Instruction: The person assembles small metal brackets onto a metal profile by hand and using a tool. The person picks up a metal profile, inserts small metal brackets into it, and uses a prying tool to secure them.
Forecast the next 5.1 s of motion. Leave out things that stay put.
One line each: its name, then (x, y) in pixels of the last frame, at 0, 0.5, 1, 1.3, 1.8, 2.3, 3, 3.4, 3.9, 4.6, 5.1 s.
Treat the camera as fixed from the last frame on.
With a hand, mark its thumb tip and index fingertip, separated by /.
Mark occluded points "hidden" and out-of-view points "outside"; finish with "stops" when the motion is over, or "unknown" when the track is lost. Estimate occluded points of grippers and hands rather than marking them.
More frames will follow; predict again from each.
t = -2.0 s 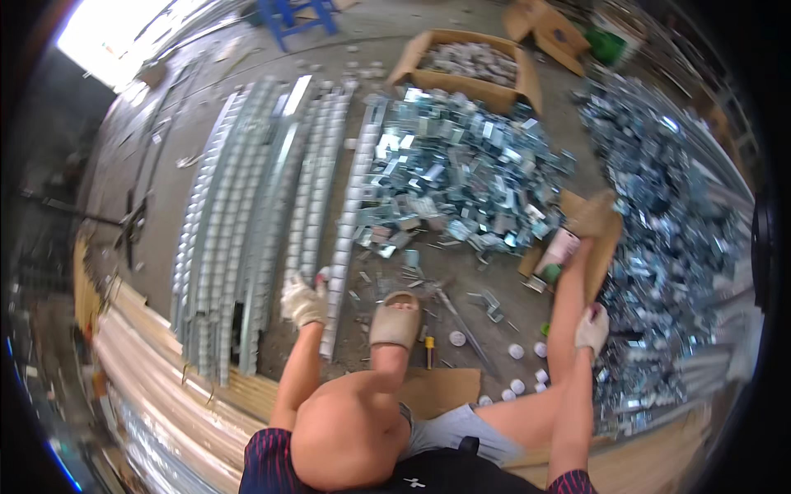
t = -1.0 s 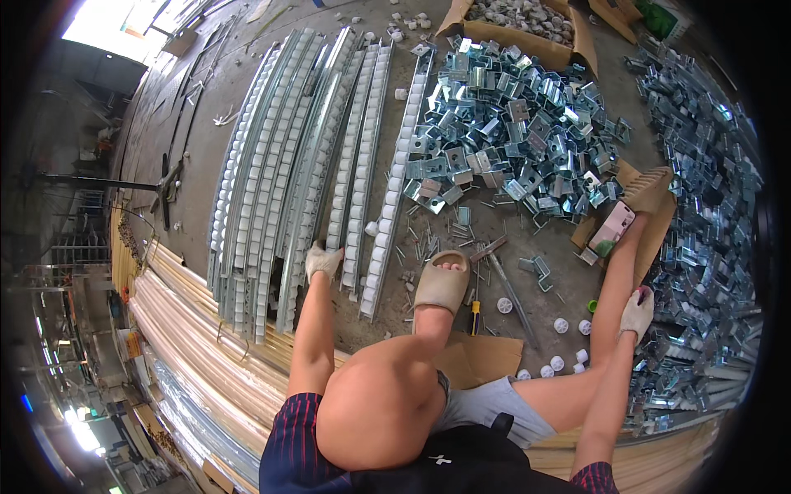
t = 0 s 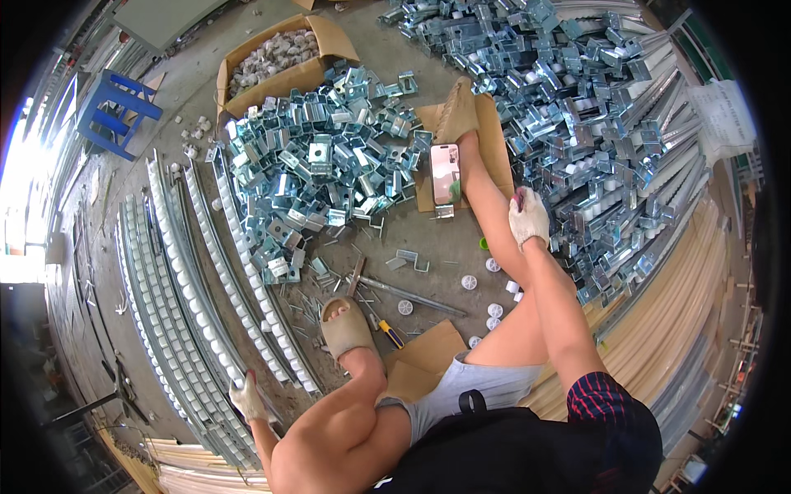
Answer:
metal roller track with white wheels: (198, 309) (323, 298) (341, 306) (326, 344) (327, 366) (342, 369) (345, 368) (345, 376) (342, 374) stops
yellow-handled screwdriver: (384, 326) (384, 326) (384, 326) hidden hidden hidden hidden (417, 309) (403, 308) (393, 306) (399, 308)
left hand: (252, 366)/(241, 362) (426, 398)/(436, 385) (425, 396)/(425, 370) (404, 416)/(393, 383) (351, 407)/(324, 366) (356, 297)/(348, 288) (356, 292)/(349, 289) (353, 291)/(345, 288) (361, 303)/(346, 284) (363, 303)/(347, 285) (360, 295)/(354, 287)
right hand: (515, 198)/(519, 189) (515, 230)/(498, 190) (361, 272)/(360, 267) (338, 264)/(339, 261) (337, 296)/(343, 287) (366, 283)/(360, 284) (381, 338)/(377, 311) (421, 318)/(418, 304) (416, 327)/(400, 305) (407, 321)/(394, 300) (414, 323)/(394, 299)

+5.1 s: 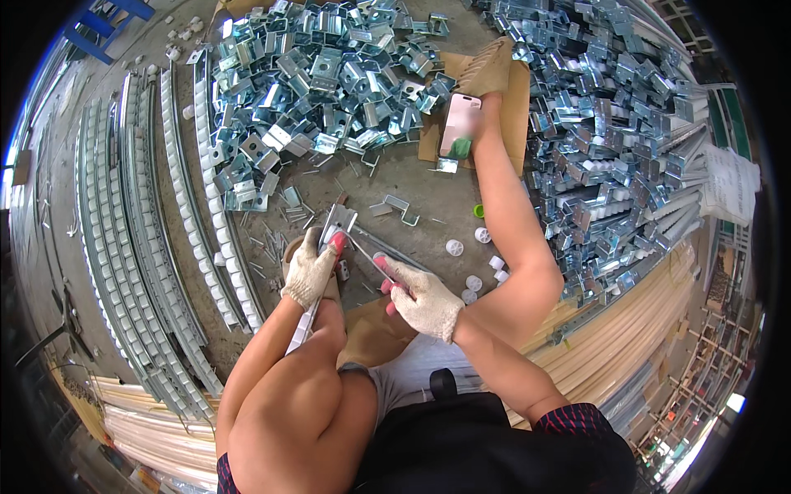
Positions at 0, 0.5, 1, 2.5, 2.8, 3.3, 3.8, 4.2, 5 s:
yellow-handled screwdriver: (382, 268) (381, 264) (378, 258) (373, 265) (375, 264) (375, 257) (369, 253) (370, 261) (370, 254)
right hand: (396, 288)/(377, 256) (395, 283)/(373, 253) (389, 273)/(370, 244) (384, 284)/(367, 253) (387, 280)/(370, 252) (389, 277)/(367, 246) (383, 267)/(362, 241) (379, 274)/(356, 244) (366, 255)/(367, 256)

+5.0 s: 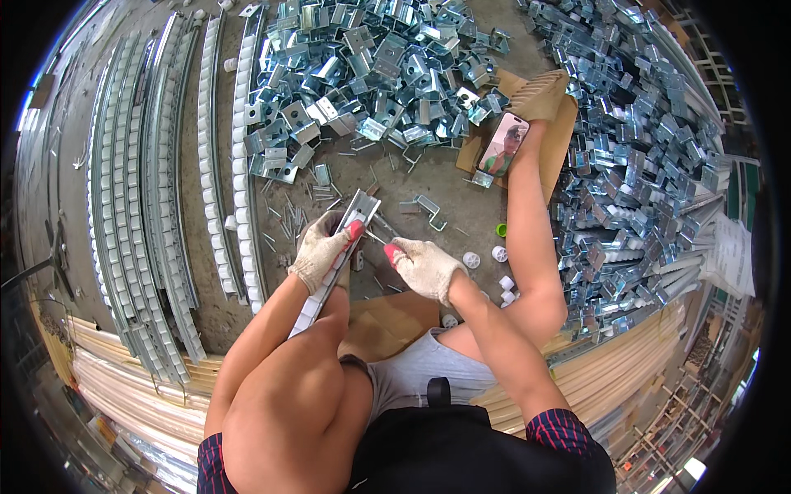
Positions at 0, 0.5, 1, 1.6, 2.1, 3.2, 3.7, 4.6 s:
yellow-handled screwdriver: (394, 251) (391, 235) (391, 236) (388, 235) (380, 231) (372, 245) (374, 241) (384, 237)
left hand: (355, 230)/(350, 220) (355, 226)/(350, 219) (355, 227)/(352, 221) (354, 230)/(350, 221) (348, 229)/(345, 219) (339, 231)/(335, 225) (338, 235)/(335, 222) (349, 231)/(345, 219)
right hand: (391, 251)/(390, 252) (392, 240)/(377, 223) (393, 237)/(377, 224) (391, 239)/(377, 225) (381, 234)/(369, 224) (376, 248)/(367, 243) (381, 244)/(371, 240) (388, 240)/(375, 230)

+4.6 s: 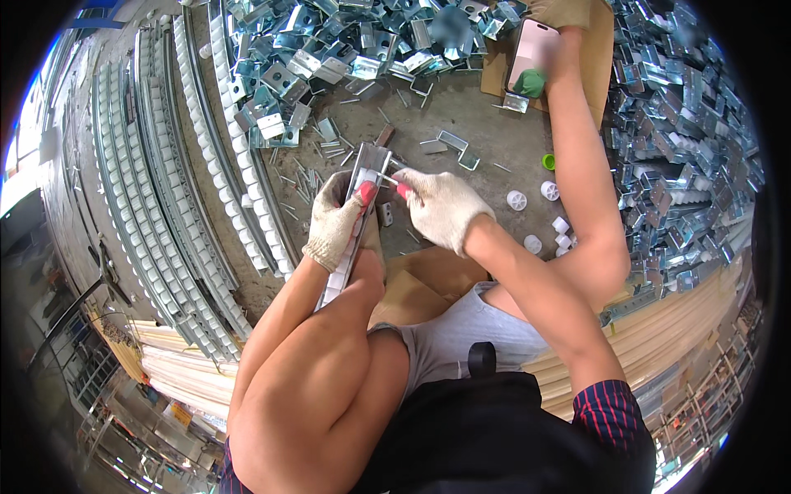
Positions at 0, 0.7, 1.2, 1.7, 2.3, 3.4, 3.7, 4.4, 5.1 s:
yellow-handled screwdriver: (408, 189) (410, 190) (409, 190) (404, 192) (411, 186) (416, 175) (501, 161) (493, 167) (487, 214)
small metal bracket: (459, 148) (459, 148) (459, 148) (459, 148) (459, 148) (459, 148) (459, 148) (459, 148) (450, 168)
left hand: (368, 188)/(364, 174) (373, 188)/(367, 173) (373, 189)/(367, 174) (367, 190)/(367, 178) (374, 182)/(368, 174) (375, 186)/(369, 176) (367, 171)/(369, 177) (361, 169)/(362, 176) (392, 200)/(359, 190)
right hand: (412, 193)/(398, 182) (409, 193)/(399, 183) (409, 192)/(397, 181) (411, 194)/(399, 182) (412, 189)/(399, 182) (418, 176)/(406, 166) (496, 157)/(497, 141) (462, 181)/(477, 158) (463, 166)/(461, 157)

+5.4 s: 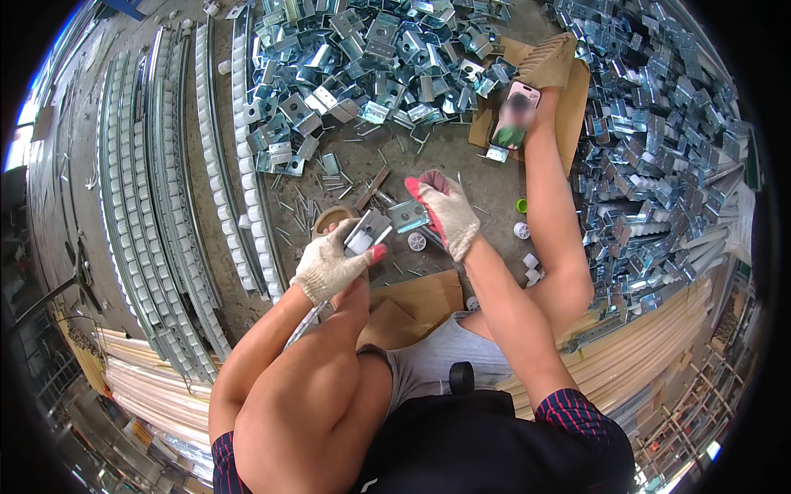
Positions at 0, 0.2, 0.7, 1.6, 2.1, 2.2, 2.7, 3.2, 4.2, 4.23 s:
metal roller track with white wheels: (310, 321) (316, 316) (332, 309) (338, 305) (339, 301) (342, 299) (327, 291) stops
yellow-handled screwdriver: (439, 230) (428, 221) (427, 215) (484, 240) stops
metal-handled hammer: (418, 227) (418, 227) (418, 227) (418, 227) (418, 227) (418, 227) (418, 226) (488, 214) (431, 221) (424, 238)
small metal bracket: (409, 216) (402, 214) (402, 218) (386, 234) (383, 242) (385, 238) (385, 200) (384, 198) (378, 214) (380, 217)
left hand: (381, 250)/(359, 229) (386, 256)/(369, 233) (402, 259)/(377, 234) (396, 262)/(382, 229) (393, 263)/(378, 228) (391, 261)/(379, 227) (381, 239)/(358, 209) (376, 242)/(356, 213) (383, 246)/(357, 218) (384, 247)/(358, 219)
right hand: (409, 183)/(416, 192) (397, 179)/(406, 192) (390, 179)/(402, 196) (376, 202)/(381, 207) (375, 203)/(384, 211) (370, 201)/(381, 213) (414, 236)/(424, 219) (485, 218)/(485, 180) (448, 242)/(431, 205) (447, 241)/(430, 205)

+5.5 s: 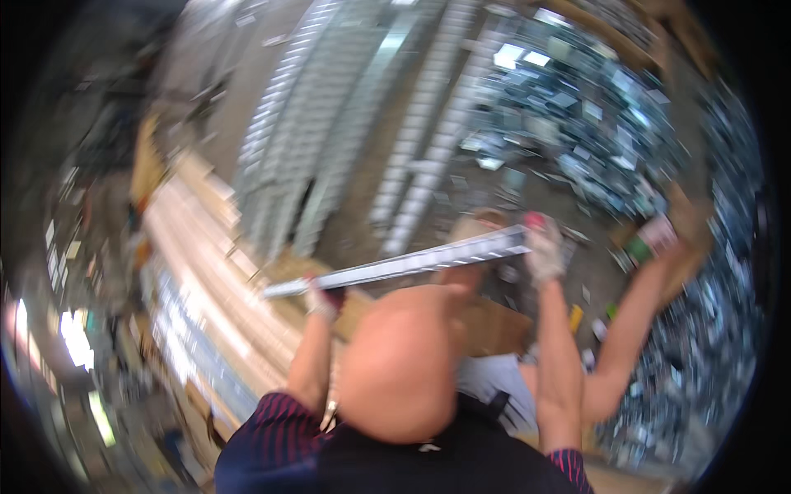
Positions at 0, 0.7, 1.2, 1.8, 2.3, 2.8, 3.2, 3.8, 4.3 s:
metal roller track with white wheels: (402, 264) (230, 137) (436, 217) (426, 264) (432, 272) (460, 264) (449, 277) (461, 274) (453, 282)
small metal bracket: (587, 209) (587, 209) (587, 209) (587, 209) (587, 209) (590, 211) (573, 218) (553, 248) (548, 256)
left hand: (314, 245)/(319, 246) (102, 67)/(122, 58) (412, 253)/(405, 230) (399, 291)/(397, 270) (513, 269)/(516, 231) (515, 266)/(511, 242) (515, 268)/(511, 243) (518, 273)/(516, 241) (510, 280)/(509, 249)
right hand: (534, 222)/(529, 217) (483, 197)/(481, 179) (555, 255)/(552, 248) (517, 232)/(513, 231) (532, 236)/(527, 235) (578, 227)/(590, 217) (556, 222)/(567, 215) (560, 242)/(555, 240) (563, 244)/(556, 235)

